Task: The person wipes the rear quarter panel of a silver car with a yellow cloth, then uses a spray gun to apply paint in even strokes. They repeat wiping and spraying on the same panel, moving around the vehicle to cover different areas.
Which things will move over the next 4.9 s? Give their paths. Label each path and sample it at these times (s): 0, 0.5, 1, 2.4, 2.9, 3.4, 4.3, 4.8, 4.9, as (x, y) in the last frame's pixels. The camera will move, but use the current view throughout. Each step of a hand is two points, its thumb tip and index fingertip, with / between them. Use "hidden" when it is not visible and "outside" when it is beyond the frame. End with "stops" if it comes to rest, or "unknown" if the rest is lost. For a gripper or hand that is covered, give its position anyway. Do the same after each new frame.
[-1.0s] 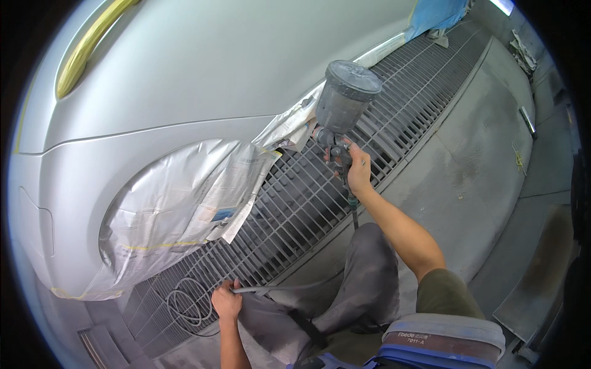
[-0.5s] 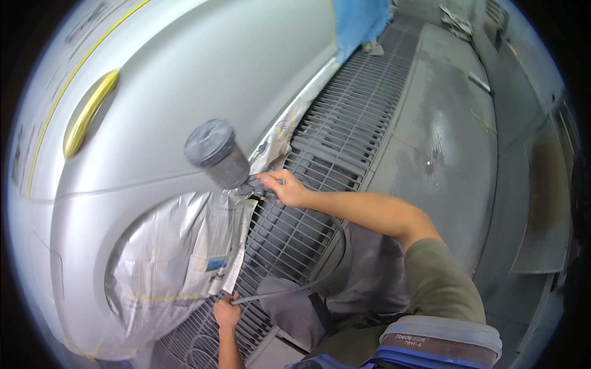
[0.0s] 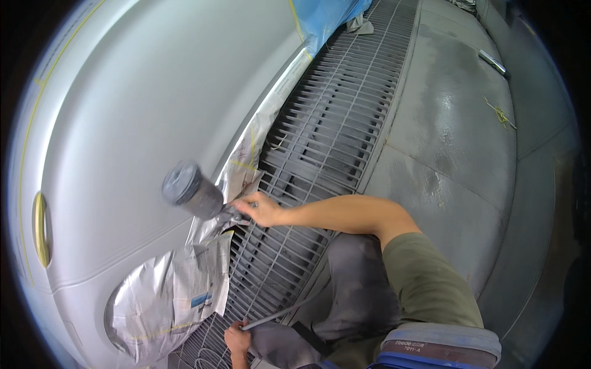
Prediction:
gray spray gun with paint cup: (211, 205) (329, 64) (326, 53) (319, 44) (183, 198) (341, 21) (120, 272) (297, 12) outside
gray air hose: (260, 322) (298, 266) (295, 265) (306, 258) (303, 285) (316, 252) (296, 293) (310, 258) (312, 249)
left hand: (246, 321)/(243, 326) (286, 267)/(280, 273) (285, 268)/(279, 274) (298, 261)/(290, 264) (292, 281)/(284, 287) (306, 259)/(300, 261) (287, 289)/(279, 292) (301, 259)/(294, 264) (307, 254)/(298, 257)
right hand: (236, 203)/(231, 204) (344, 72)/(332, 79) (336, 62)/(328, 67) (332, 54)/(323, 62) (225, 187)/(214, 193) (353, 30)/(339, 40) (149, 257)/(147, 252) (320, 19)/(301, 35) (347, 5)/(329, 20)

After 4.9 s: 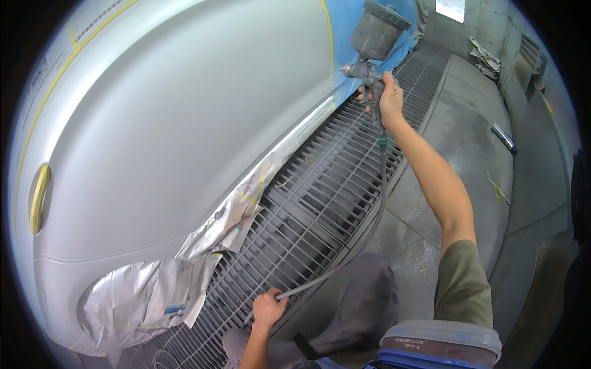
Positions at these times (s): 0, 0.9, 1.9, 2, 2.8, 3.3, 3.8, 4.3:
gray spray gun with paint cup: (371, 59) (62, 273) (383, 6) (358, 3) (29, 203) outside outside (32, 260)
gray air hose: (295, 291) (284, 308) (302, 271) (298, 277) (279, 301) (308, 266) (289, 300) outside
left hand: (289, 295)/(280, 295) (281, 314)/(269, 310) (298, 280)/(287, 283) (293, 285)/(282, 288) (277, 306)/(267, 306) (304, 275)/(290, 282) (286, 309)/(271, 312) outside
right hand: (386, 73)/(365, 83) (83, 271)/(99, 274) (391, 17)/(381, 30) (369, 14)/(358, 31) (30, 185)/(55, 204) outside/(353, 2) outside/(299, 10) (38, 273)/(44, 268)

